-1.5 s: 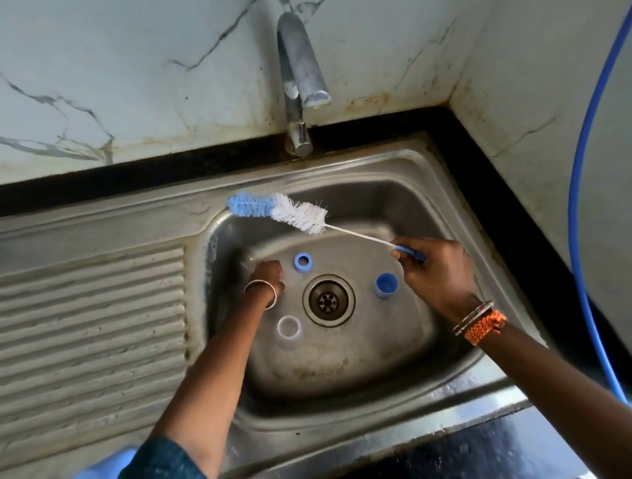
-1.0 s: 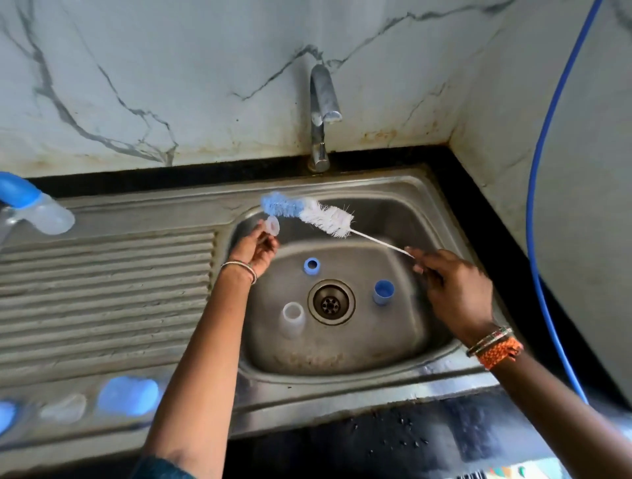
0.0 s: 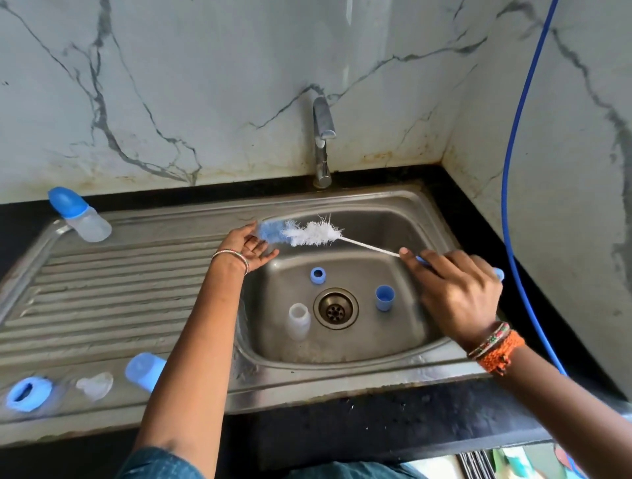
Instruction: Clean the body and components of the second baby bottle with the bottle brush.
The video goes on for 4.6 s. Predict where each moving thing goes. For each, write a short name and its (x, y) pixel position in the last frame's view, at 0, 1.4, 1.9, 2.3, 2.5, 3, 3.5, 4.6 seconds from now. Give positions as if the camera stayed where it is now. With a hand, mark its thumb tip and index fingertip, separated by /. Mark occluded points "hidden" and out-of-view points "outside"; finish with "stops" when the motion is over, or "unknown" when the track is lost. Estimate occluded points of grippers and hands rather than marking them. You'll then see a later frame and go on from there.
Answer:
blue and white bottle brush: (359, 244) (333, 249) (331, 232) (319, 287) (326, 249) (330, 255) (320, 255) (327, 252)
clear bottle nipple: hidden hidden (239, 245) (243, 228) hidden hidden hidden (235, 219)
left hand: (259, 223)/(264, 230) (234, 222)/(242, 226) (241, 237)/(243, 234) (235, 221)/(249, 225) (230, 221)/(242, 224) (238, 231)/(243, 231) (226, 211)/(235, 216) (227, 213)/(245, 213)
right hand: (440, 268)/(412, 247) (389, 280)/(393, 265) (384, 254)/(384, 269) (372, 308)/(377, 321) (370, 267)/(378, 280) (383, 271)/(377, 273) (381, 270)/(390, 269) (386, 268)/(389, 272)

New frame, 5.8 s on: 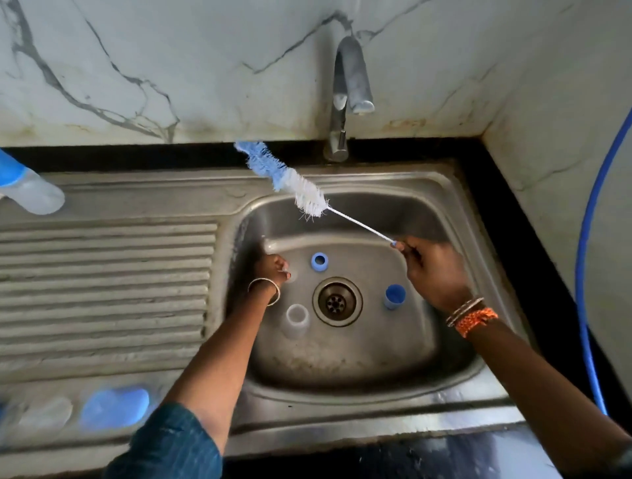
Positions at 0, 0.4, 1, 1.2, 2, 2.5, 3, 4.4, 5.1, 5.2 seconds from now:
blue and white bottle brush: (344, 216) (343, 227) (396, 226) (388, 227) (388, 257) (357, 290) (348, 297) (344, 308) (343, 309) (351, 284)
blue bottle cap: (394, 296) (394, 296) (401, 297) (383, 277) (254, 223) (260, 215) (253, 226) (250, 240) stops
left hand: (283, 281)/(286, 271) (281, 276)/(286, 267) (407, 317)/(394, 292) (398, 289)/(387, 272) (252, 211)/(259, 212) (259, 207)/(266, 208) (252, 217)/(262, 218) (243, 208)/(255, 222) (239, 218)/(251, 232) (238, 216)/(258, 235)
right hand: (400, 242)/(397, 240) (398, 248)/(394, 249) (450, 251)/(445, 251) (442, 252)/(437, 252) (475, 287)/(468, 277) (425, 321)/(419, 343) (408, 322)/(407, 346) (401, 337)/(393, 359) (407, 343)/(404, 362) (431, 310)/(428, 302)

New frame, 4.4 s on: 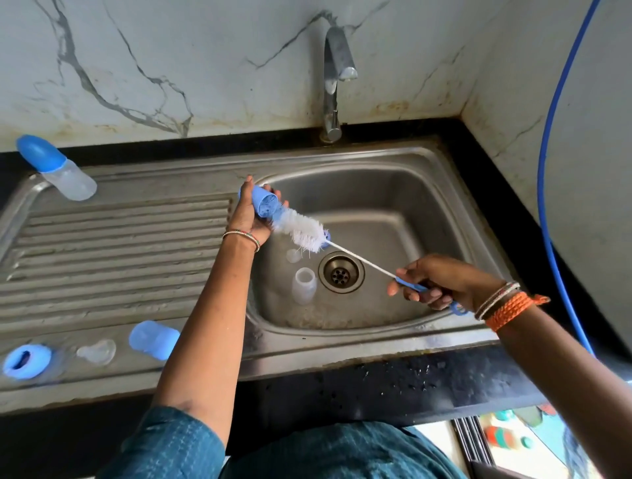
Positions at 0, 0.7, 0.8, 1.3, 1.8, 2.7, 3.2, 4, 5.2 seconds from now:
blue and white bottle brush: (345, 251) (343, 253) (349, 234) (348, 226) (347, 226) (344, 233) (343, 221) (345, 226) (528, 225)
blue bottle cap: (261, 201) (263, 208) (262, 207) (260, 206) (253, 203) (247, 206) (249, 206) (255, 209) (378, 223)
left hand: (253, 177)/(263, 189) (250, 186)/(261, 197) (249, 186)/(266, 202) (243, 191)/(269, 203) (234, 190)/(259, 195) (232, 181)/(244, 192) (248, 184)/(249, 192) (260, 191)/(260, 200) (379, 210)/(380, 229)
right hand: (396, 272)/(390, 289) (402, 275)/(400, 293) (420, 247)/(418, 243) (417, 240)/(411, 240) (412, 244)/(405, 232) (403, 247)/(401, 248) (405, 234)/(402, 229) (403, 239)/(403, 237) (557, 271)/(566, 269)

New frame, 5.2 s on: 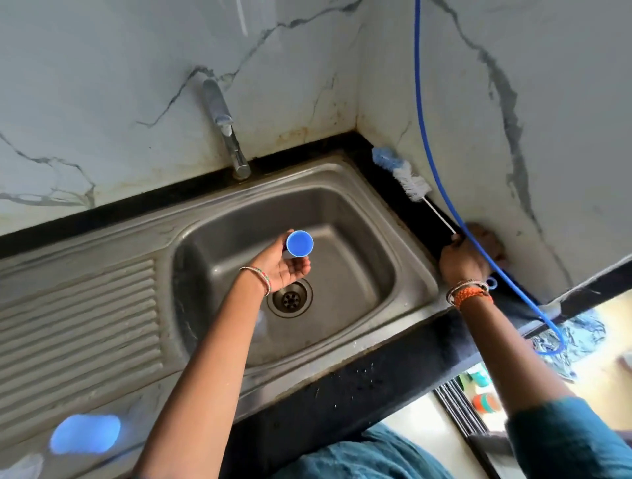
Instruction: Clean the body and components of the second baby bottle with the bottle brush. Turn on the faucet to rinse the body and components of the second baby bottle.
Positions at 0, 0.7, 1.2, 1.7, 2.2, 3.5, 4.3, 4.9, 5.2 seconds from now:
blue bottle cap: (298, 244) (302, 278) (319, 304) stops
clear baby bottle body: (259, 325) (259, 325) (259, 325) (264, 277) (253, 224) (249, 227) (250, 225) (239, 226) (244, 232)
left hand: (298, 231)/(305, 248) (261, 278)/(268, 279) (240, 325)/(232, 307) (260, 259)/(250, 253) (249, 207)/(243, 200) (240, 197)/(248, 207) (254, 209)/(242, 206) (226, 215)/(235, 218) (231, 221)/(236, 222)
right hand: (459, 243)/(466, 239) (299, 287)/(298, 267) (322, 309)/(309, 287) (265, 189)/(263, 189) (239, 163)/(237, 166) (248, 191)/(252, 203) (246, 191)/(247, 206) (258, 172)/(258, 186) (244, 160)/(235, 171)

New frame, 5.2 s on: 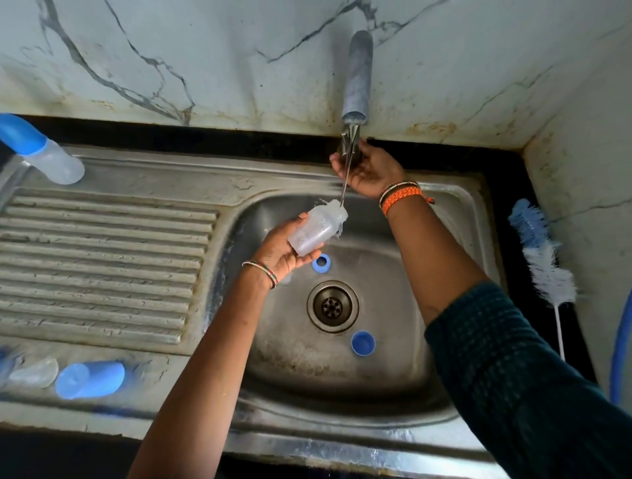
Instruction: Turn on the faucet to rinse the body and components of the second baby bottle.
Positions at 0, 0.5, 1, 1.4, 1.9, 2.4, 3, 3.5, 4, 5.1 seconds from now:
clear baby bottle body: (317, 228) (317, 226) (317, 225) (317, 226) (324, 215) (324, 221) (317, 215) (310, 213) (306, 215) (317, 212)
left hand: (308, 218)/(313, 221) (307, 216)/(313, 219) (307, 215)/(313, 218) (310, 215)/(308, 216) (310, 204)/(333, 223) (316, 208)/(315, 216) (297, 206)/(315, 221) (288, 208)/(315, 233) (290, 203)/(305, 220) (295, 204)/(310, 226)
right hand: (357, 144)/(341, 153) (352, 159)/(349, 143) (355, 153)/(351, 145) (330, 192)/(340, 212) (335, 172)/(344, 200) (334, 176)/(331, 203) (330, 195)/(325, 199) (333, 201)/(326, 192) (336, 224)/(324, 209) (346, 142)/(343, 147)

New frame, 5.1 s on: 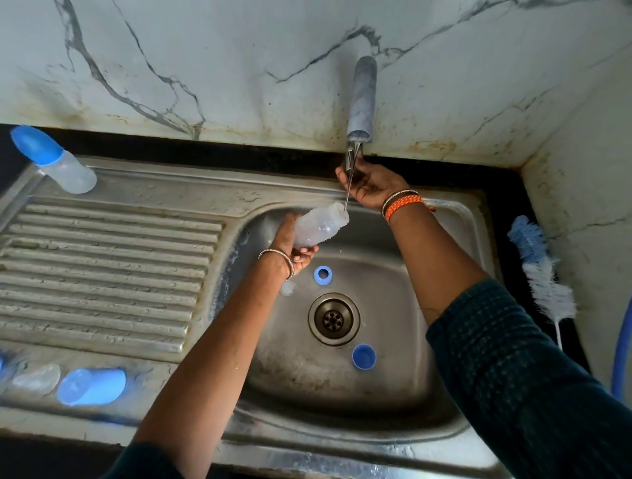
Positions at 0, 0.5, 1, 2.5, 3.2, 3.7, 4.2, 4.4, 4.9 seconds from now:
clear baby bottle body: (320, 224) (322, 227) (320, 231) (320, 232) (325, 222) (332, 216) (336, 226) (333, 215) (352, 227)
left hand: (299, 217)/(313, 238) (303, 219)/(315, 240) (303, 225)/(313, 242) (306, 219)/(322, 248) (309, 213)/(319, 220) (320, 227)/(343, 236) (321, 212)/(338, 230) (310, 207)/(335, 224) (333, 215)/(366, 230)
right hand: (350, 158)/(346, 163) (349, 163)/(345, 166) (342, 203)/(341, 213) (341, 233)/(340, 224) (332, 239)/(330, 232) (315, 195)/(335, 189) (317, 191)/(325, 199) (337, 196)/(339, 185) (344, 201)/(365, 173)

